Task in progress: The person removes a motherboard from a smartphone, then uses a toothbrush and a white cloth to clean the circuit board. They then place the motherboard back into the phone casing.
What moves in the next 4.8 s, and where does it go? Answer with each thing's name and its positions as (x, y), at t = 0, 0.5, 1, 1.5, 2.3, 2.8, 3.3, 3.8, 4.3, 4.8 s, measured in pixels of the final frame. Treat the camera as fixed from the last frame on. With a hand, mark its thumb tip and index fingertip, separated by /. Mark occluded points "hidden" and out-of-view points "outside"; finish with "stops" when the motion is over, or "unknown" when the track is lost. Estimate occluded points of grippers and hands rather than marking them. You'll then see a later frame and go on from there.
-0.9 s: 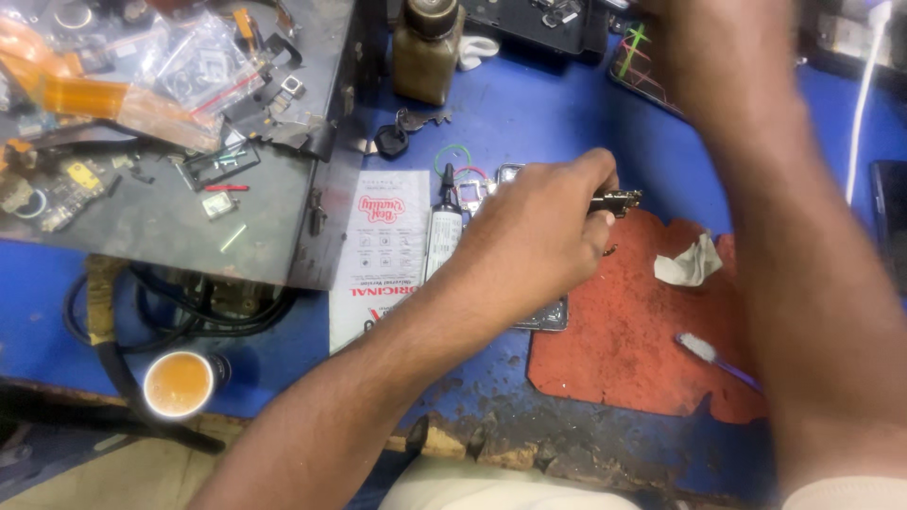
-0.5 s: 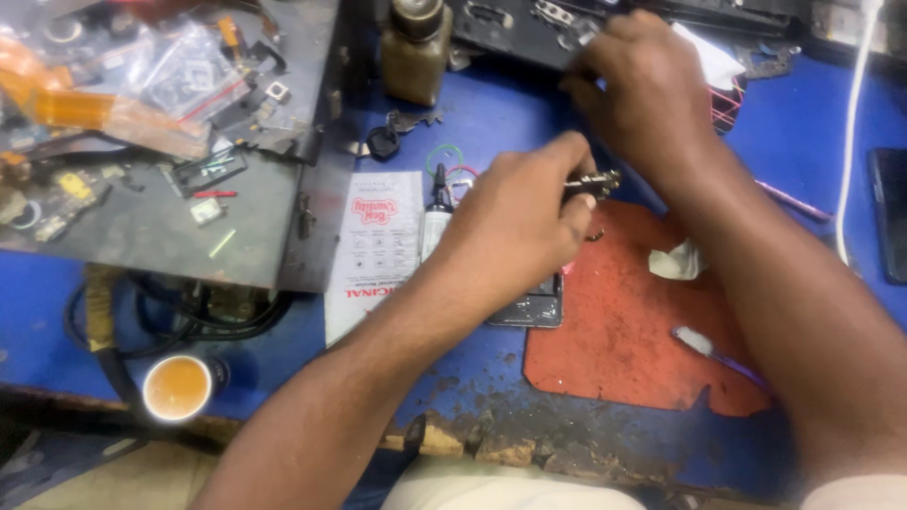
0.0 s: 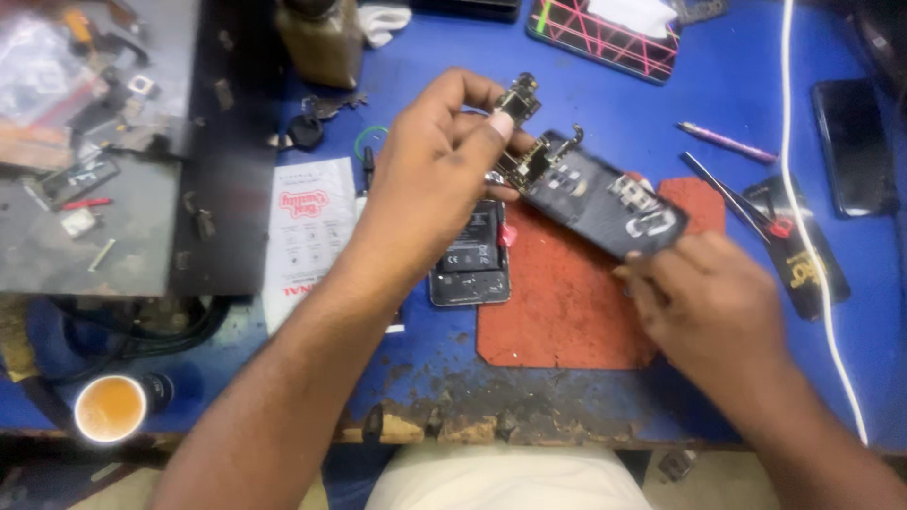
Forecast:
smartphone motherboard: (522, 144) (528, 150) (529, 152) (525, 151) (524, 144) (541, 168) (550, 191) (553, 190) (568, 199) (570, 200)
metal camera bracket with round holes: (631, 193) (628, 209) (627, 210) (620, 208) (605, 222) (645, 175) (567, 193) (565, 186) (569, 195) (570, 199)
left hand: (507, 114)/(511, 108) (516, 123)/(520, 115) (515, 128)/(521, 117) (511, 126)/(518, 117) (504, 133)/(512, 103) (525, 164)/(526, 130) (540, 196)/(553, 155) (544, 197)/(558, 153) (554, 204)/(566, 167) (559, 205)/(571, 170)
right hand: (622, 269)/(639, 265) (653, 219)/(627, 187) (633, 232)/(608, 191) (621, 234)/(615, 185) (608, 241)/(591, 200) (632, 200)/(638, 143) (569, 223)/(563, 162) (566, 220)/(579, 140) (580, 202)/(585, 142) (581, 204)/(583, 158)

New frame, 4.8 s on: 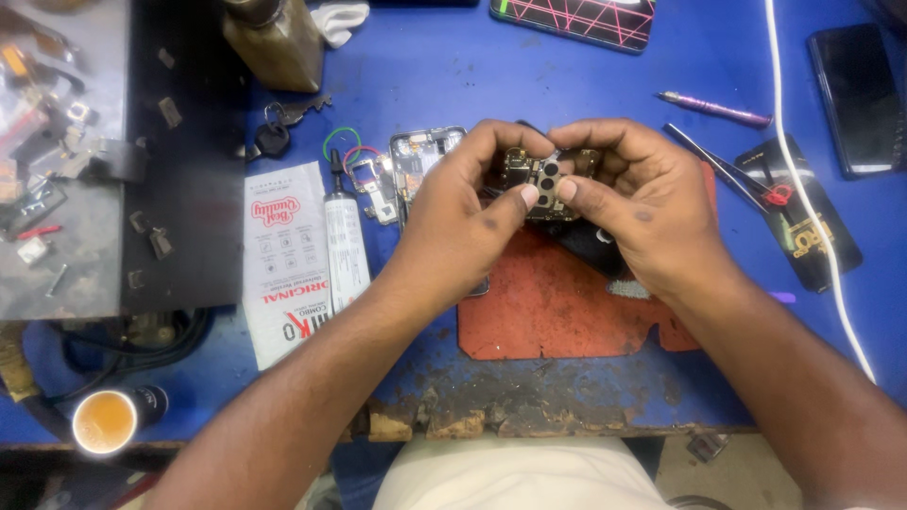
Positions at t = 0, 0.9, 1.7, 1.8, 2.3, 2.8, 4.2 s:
smartphone motherboard: (547, 186) (545, 196) (536, 203) (533, 204) (526, 211) stops
metal camera bracket with round holes: (547, 184) (547, 189) (538, 170) (534, 167) (528, 169) (518, 170) (517, 165)
left hand: (535, 192)/(545, 155) (541, 201)/(546, 154) (526, 186)/(533, 136) (522, 182)/(533, 139) (510, 159)/(515, 154) (503, 160)/(504, 155) (493, 158)/(509, 131)
right hand: (560, 189)/(559, 140) (564, 194)/(569, 136) (552, 204)/(559, 137) (550, 207)/(557, 141) (544, 214)/(547, 158) (543, 211)/(546, 162) (546, 203)/(549, 155)

